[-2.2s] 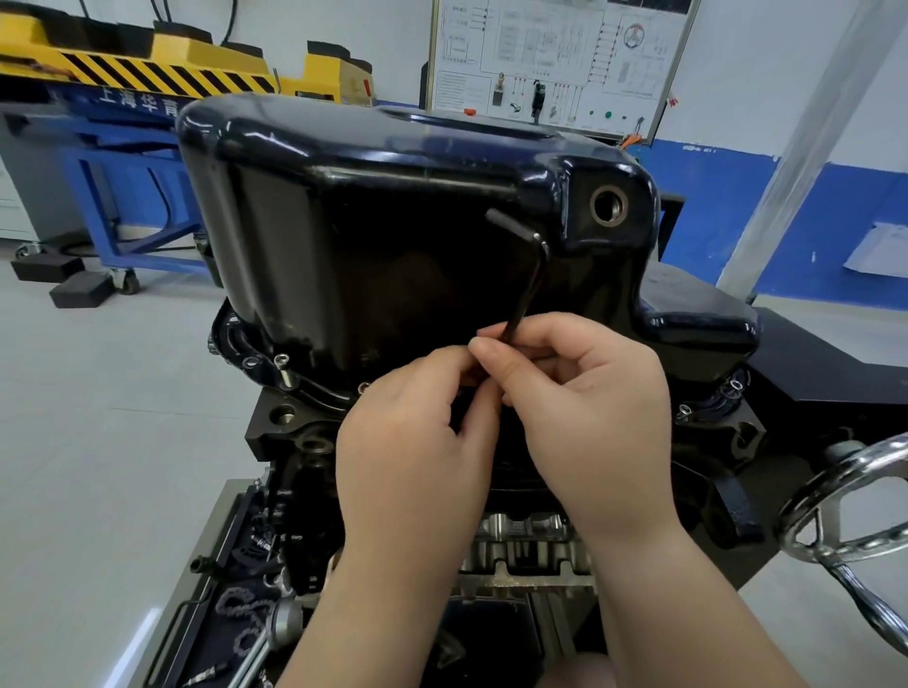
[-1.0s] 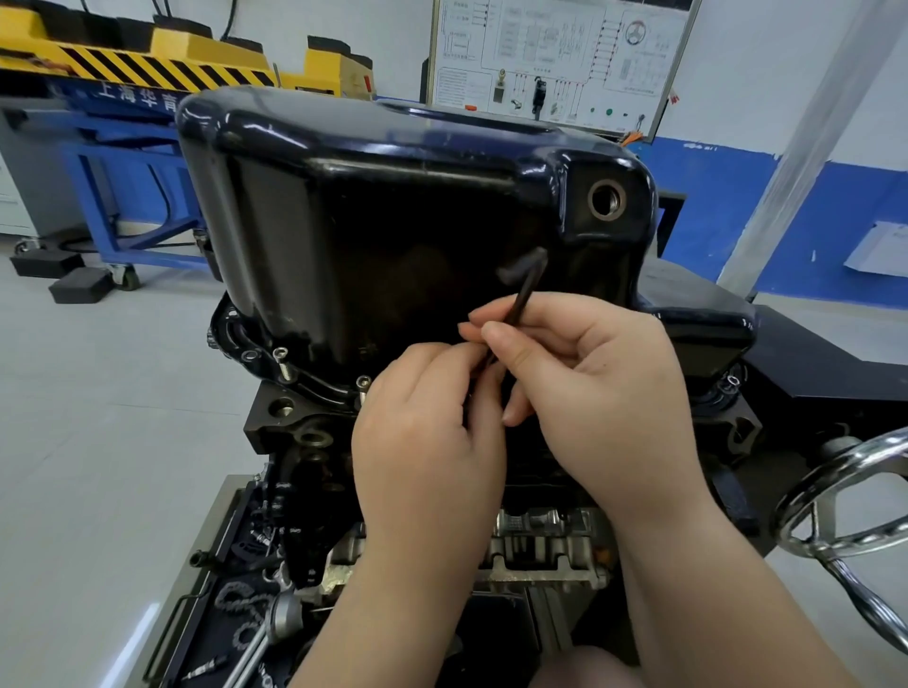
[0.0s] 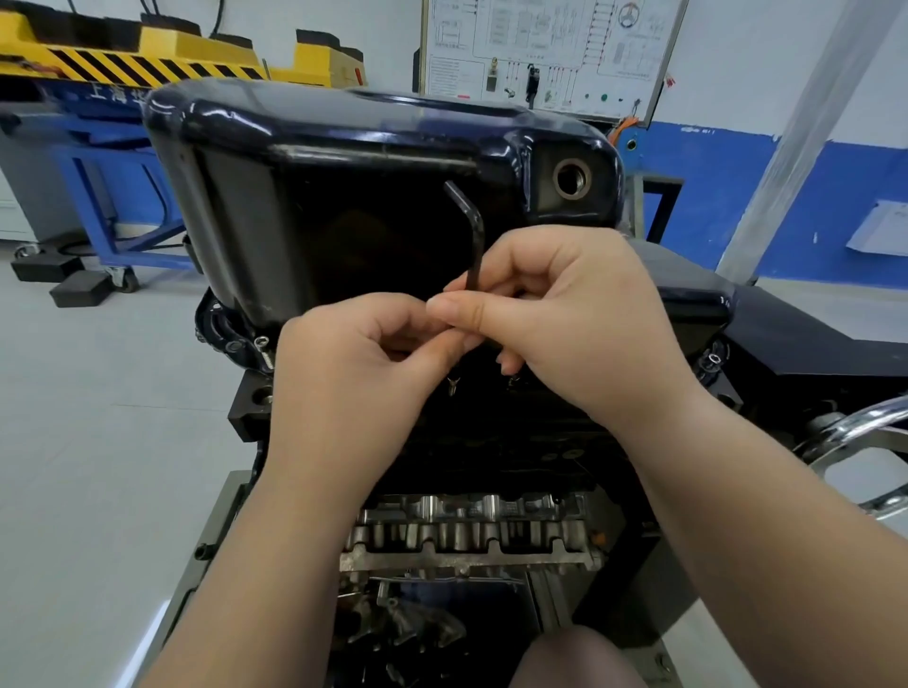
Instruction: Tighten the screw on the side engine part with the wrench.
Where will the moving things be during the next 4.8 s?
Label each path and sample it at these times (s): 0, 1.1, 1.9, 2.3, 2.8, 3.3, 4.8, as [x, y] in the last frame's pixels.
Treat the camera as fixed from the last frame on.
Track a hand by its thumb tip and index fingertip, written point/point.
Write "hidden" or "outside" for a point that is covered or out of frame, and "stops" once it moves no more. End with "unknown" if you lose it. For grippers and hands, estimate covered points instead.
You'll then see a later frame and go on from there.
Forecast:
black L-shaped hex key: [475, 255] [491, 272] [479, 300] [486, 287] [493, 285] [459, 276] [486, 300]
left hand: [481, 320]/[478, 326] [491, 341]/[483, 323] [486, 348]/[469, 364] [485, 352]/[483, 354] [477, 345]/[483, 350] [470, 343]/[472, 352] [475, 349]/[479, 337]
right hand: [428, 303]/[455, 310] [450, 303]/[472, 308] [436, 339]/[481, 333] [453, 332]/[450, 320] [463, 315]/[434, 292] [455, 311]/[437, 292] [459, 318]/[453, 295]

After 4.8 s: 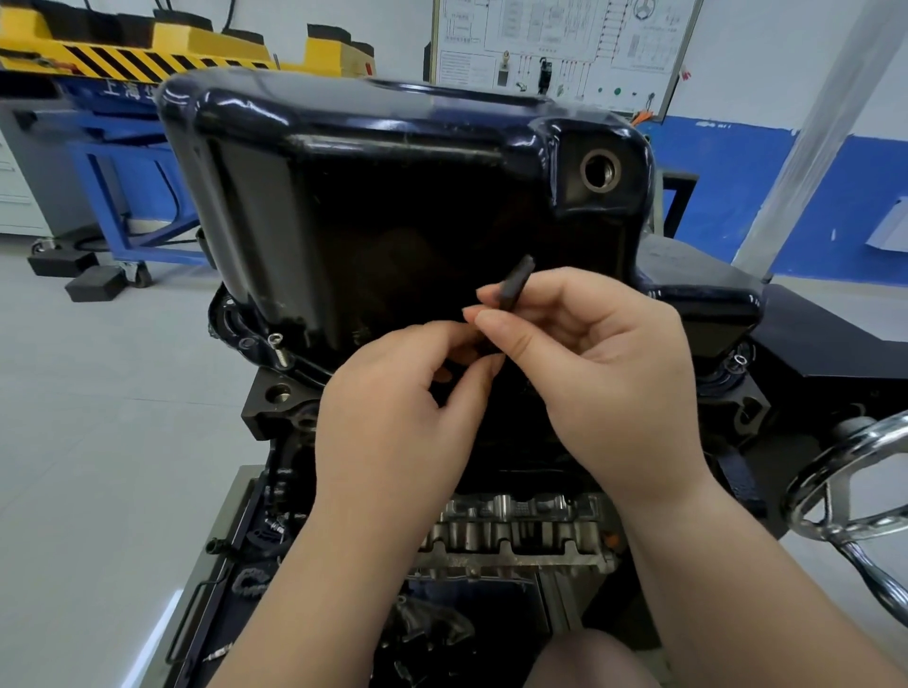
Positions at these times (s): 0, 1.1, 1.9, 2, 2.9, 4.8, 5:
black L-shaped hex key: [508, 298] [507, 282] [498, 281] [498, 280] [261, 243] [325, 248] [323, 248]
left hand: [495, 348]/[498, 335] [498, 348]/[501, 337] [497, 345]/[488, 343] [494, 346]/[484, 345] [336, 312]/[329, 300] [358, 324]/[365, 302] [368, 323]/[363, 307]
right hand: [480, 316]/[474, 292] [466, 309]/[498, 305] [484, 292]/[469, 288] [486, 295]/[475, 292] [633, 427]/[573, 427] [273, 226]/[283, 235] [251, 183]/[273, 216]

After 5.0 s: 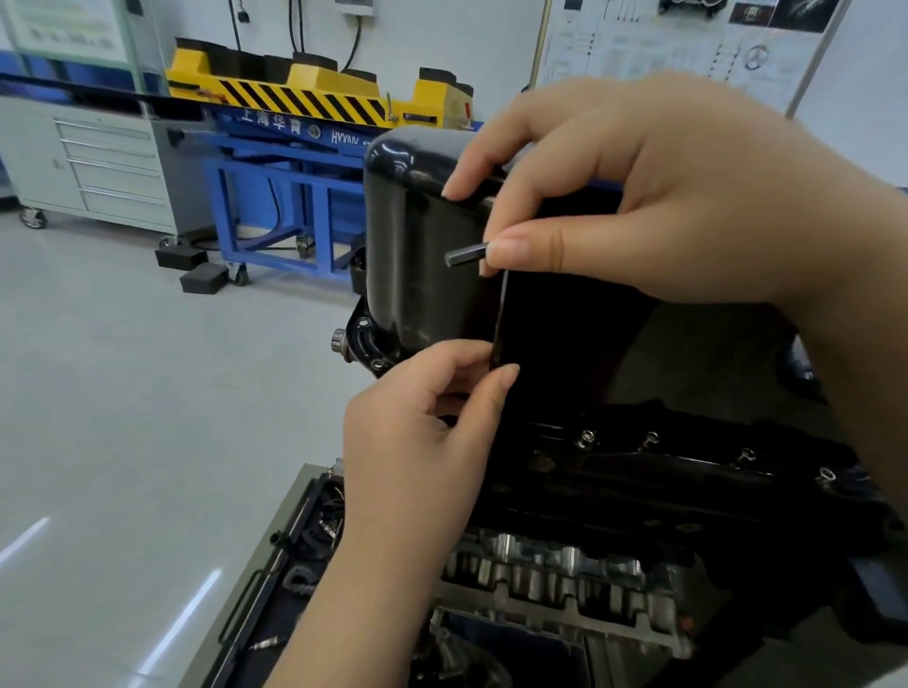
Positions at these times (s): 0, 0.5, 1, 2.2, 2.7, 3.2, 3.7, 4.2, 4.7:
black L-shaped hex key: [502, 298] [499, 285] [494, 306] [526, 301] [536, 309] [524, 328] [535, 315] [532, 321] [517, 303]
left hand: [517, 368]/[516, 353] [514, 355]/[511, 376] [487, 360]/[515, 388] [499, 369]/[513, 391] [513, 369]/[530, 372] [511, 368]/[523, 366] [503, 367]/[525, 368] [502, 370]/[508, 383] [508, 370]/[520, 375]
right hand: [479, 244]/[475, 268] [565, 224]/[550, 251] [485, 352]/[461, 313] [478, 347]/[495, 368] [478, 355]/[494, 378] [488, 353]/[482, 356] [501, 348]/[476, 326] [477, 346]/[504, 378] [485, 349]/[488, 368]

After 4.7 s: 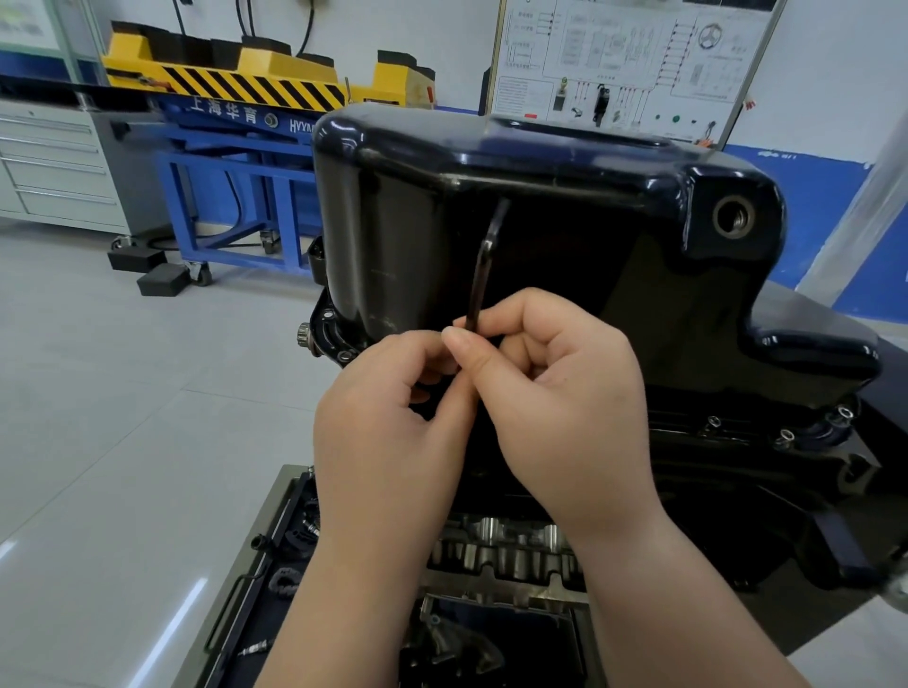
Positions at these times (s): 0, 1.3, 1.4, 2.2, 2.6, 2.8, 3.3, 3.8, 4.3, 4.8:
black L-shaped hex key: [480, 284] [500, 293] [508, 301] [504, 294] [492, 299] [502, 298] [480, 309] [491, 307] [489, 311] [478, 299]
left hand: [475, 352]/[487, 357] [478, 361]/[499, 356] [489, 365]/[501, 354] [498, 379]/[496, 365] [479, 360]/[481, 369] [488, 365]/[498, 353] [467, 360]/[497, 352] [480, 362]/[474, 374] [497, 372]/[489, 370] [474, 358]/[499, 351]
right hand: [450, 332]/[454, 351] [469, 337]/[454, 340] [465, 334]/[475, 361] [441, 333]/[474, 364] [471, 338]/[444, 317] [461, 335]/[470, 355] [458, 330]/[433, 322] [437, 331]/[465, 352] [436, 340]/[467, 360] [454, 326]/[449, 337]

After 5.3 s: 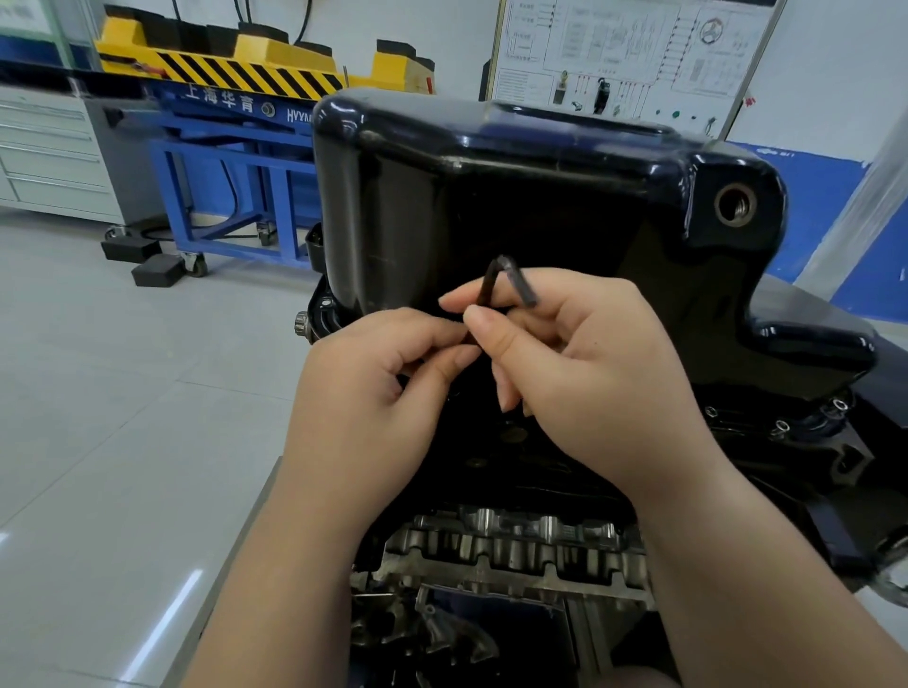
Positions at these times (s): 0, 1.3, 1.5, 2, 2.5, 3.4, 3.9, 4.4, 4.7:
black L-shaped hex key: [488, 288] [483, 313] [471, 312] [468, 293] [467, 295] [435, 236] [414, 282] [398, 251] [373, 255]
left hand: [476, 341]/[495, 340] [524, 347]/[484, 269] [502, 318]/[477, 241] [482, 289]/[511, 233] [455, 272]/[501, 234] [266, 256]/[315, 247] [277, 312]/[317, 312] [397, 307]/[397, 302] [391, 308]/[391, 312]
right hand: [465, 310]/[438, 307] [468, 330]/[446, 319] [458, 323]/[433, 321] [466, 316]/[437, 315] [460, 321]/[437, 312] [411, 252]/[402, 233] [401, 288]/[385, 278] [386, 281]/[377, 284] [342, 214]/[333, 193]

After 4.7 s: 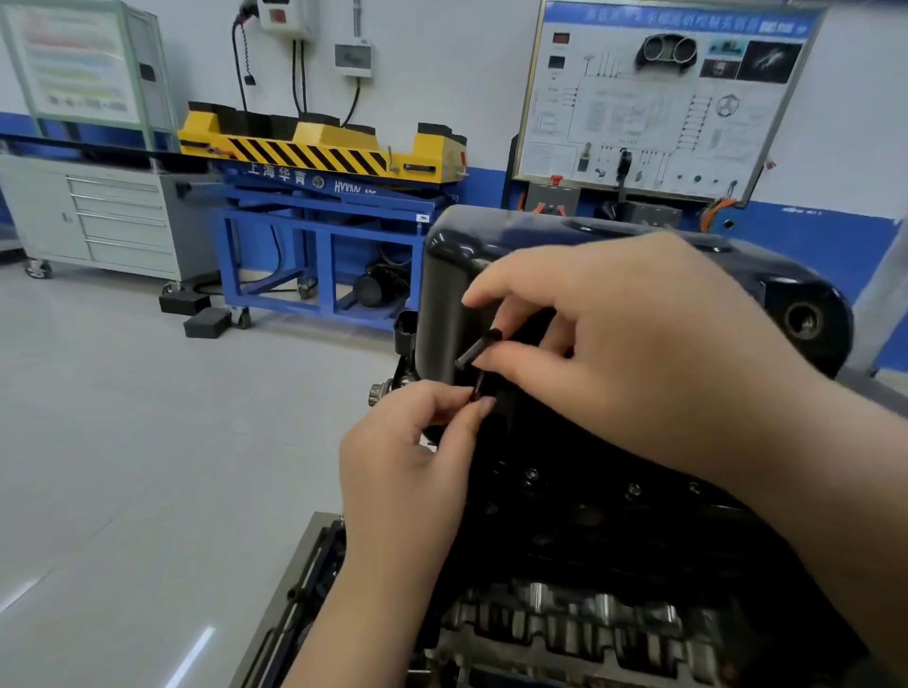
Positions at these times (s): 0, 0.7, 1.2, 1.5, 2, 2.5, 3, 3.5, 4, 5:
black L-shaped hex key: [482, 362] [466, 327] [461, 325] [466, 319] [473, 327] [464, 319] [468, 337] [466, 324] [468, 334] [474, 329]
left hand: [485, 400]/[488, 405] [476, 385]/[485, 391] [459, 395]/[477, 397] [470, 389]/[485, 387] [468, 380]/[482, 398] [462, 388]/[477, 402] [467, 380]/[479, 385] [460, 384]/[484, 382] [459, 390]/[479, 402] [458, 395]/[475, 418]
right hand: [476, 341]/[459, 317] [491, 456]/[492, 441] [453, 376]/[442, 331] [453, 361]/[437, 366] [453, 354]/[441, 336] [445, 347]/[450, 358] [451, 357]/[439, 369] [456, 365]/[445, 358] [462, 374]/[451, 339] [446, 368]/[441, 354]

